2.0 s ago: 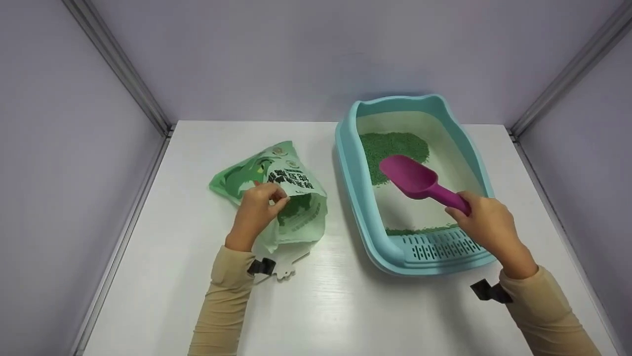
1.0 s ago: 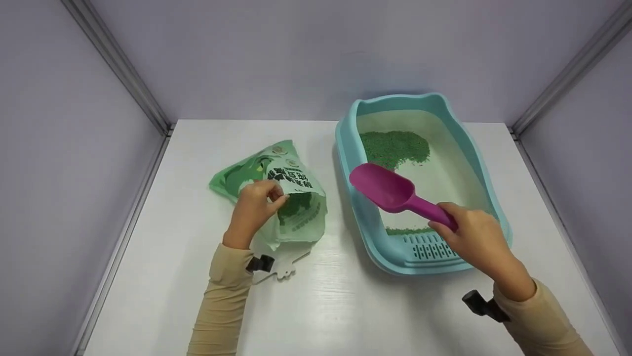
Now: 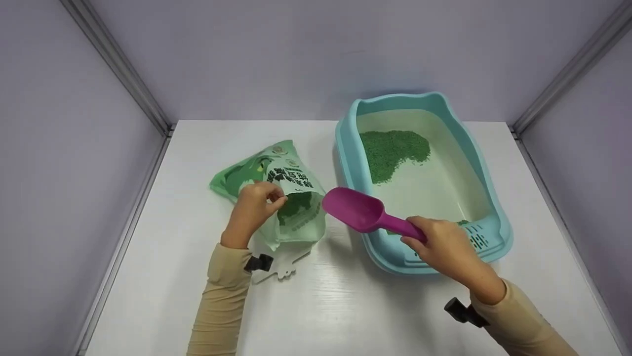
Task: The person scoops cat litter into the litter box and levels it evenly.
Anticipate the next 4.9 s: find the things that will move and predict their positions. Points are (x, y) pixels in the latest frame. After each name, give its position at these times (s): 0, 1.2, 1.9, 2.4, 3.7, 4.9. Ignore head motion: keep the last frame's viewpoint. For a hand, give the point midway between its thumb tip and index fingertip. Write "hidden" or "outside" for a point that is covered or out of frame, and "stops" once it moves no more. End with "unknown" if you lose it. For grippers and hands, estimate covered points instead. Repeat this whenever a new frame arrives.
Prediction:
magenta plastic scoop: (365, 215) (340, 227) (333, 230) (332, 229) (320, 216) (312, 210)
right hand: (403, 232) (376, 242) (368, 246) (361, 246) (337, 236) (325, 227)

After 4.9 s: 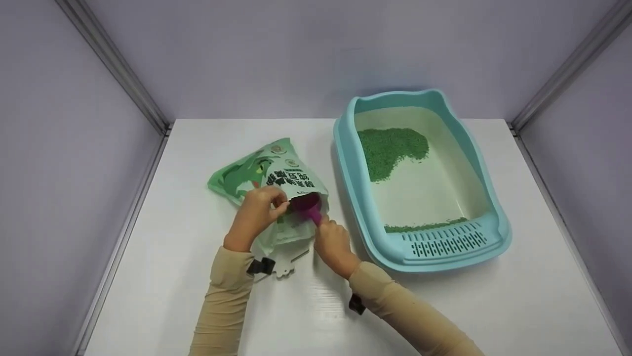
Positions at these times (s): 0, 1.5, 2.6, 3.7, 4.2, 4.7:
magenta plastic scoop: (310, 209) (313, 212) (312, 219) (310, 226) stops
right hand: (324, 226) (328, 237) (329, 244) (338, 254) (338, 259) (345, 258)

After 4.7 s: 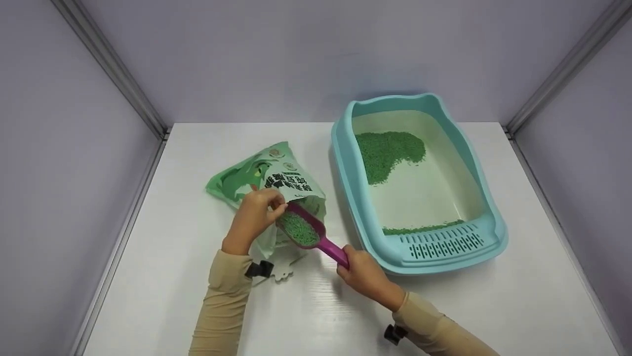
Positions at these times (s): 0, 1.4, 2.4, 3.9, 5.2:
magenta plastic scoop: (310, 232) (327, 233) (343, 226) (377, 198) (408, 182)
right hand: (344, 261) (368, 262) (386, 257) (414, 232) (438, 214)

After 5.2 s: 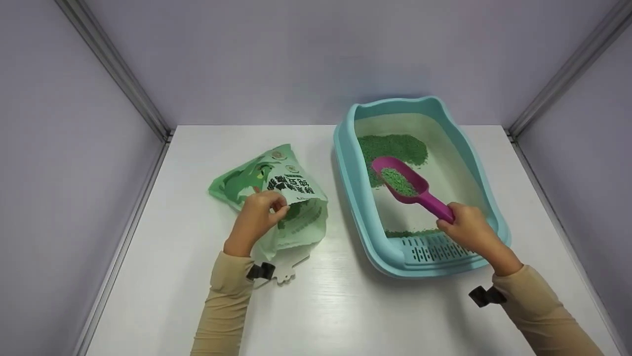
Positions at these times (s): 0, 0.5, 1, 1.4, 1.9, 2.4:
right hand: (441, 218) (447, 211) (449, 209) (448, 207) (446, 207) (441, 204)

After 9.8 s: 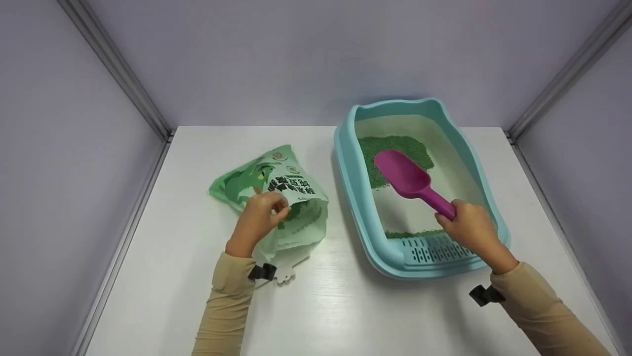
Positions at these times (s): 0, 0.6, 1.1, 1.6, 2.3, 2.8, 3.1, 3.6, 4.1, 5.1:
magenta plastic scoop: (411, 181) (404, 181) (393, 187) (379, 195) (357, 211) (349, 220) (345, 226) (339, 232) (334, 235) (329, 236)
right hand: (443, 214) (437, 215) (430, 219) (416, 227) (400, 238) (393, 245) (390, 249) (381, 252) (373, 253) (356, 249)

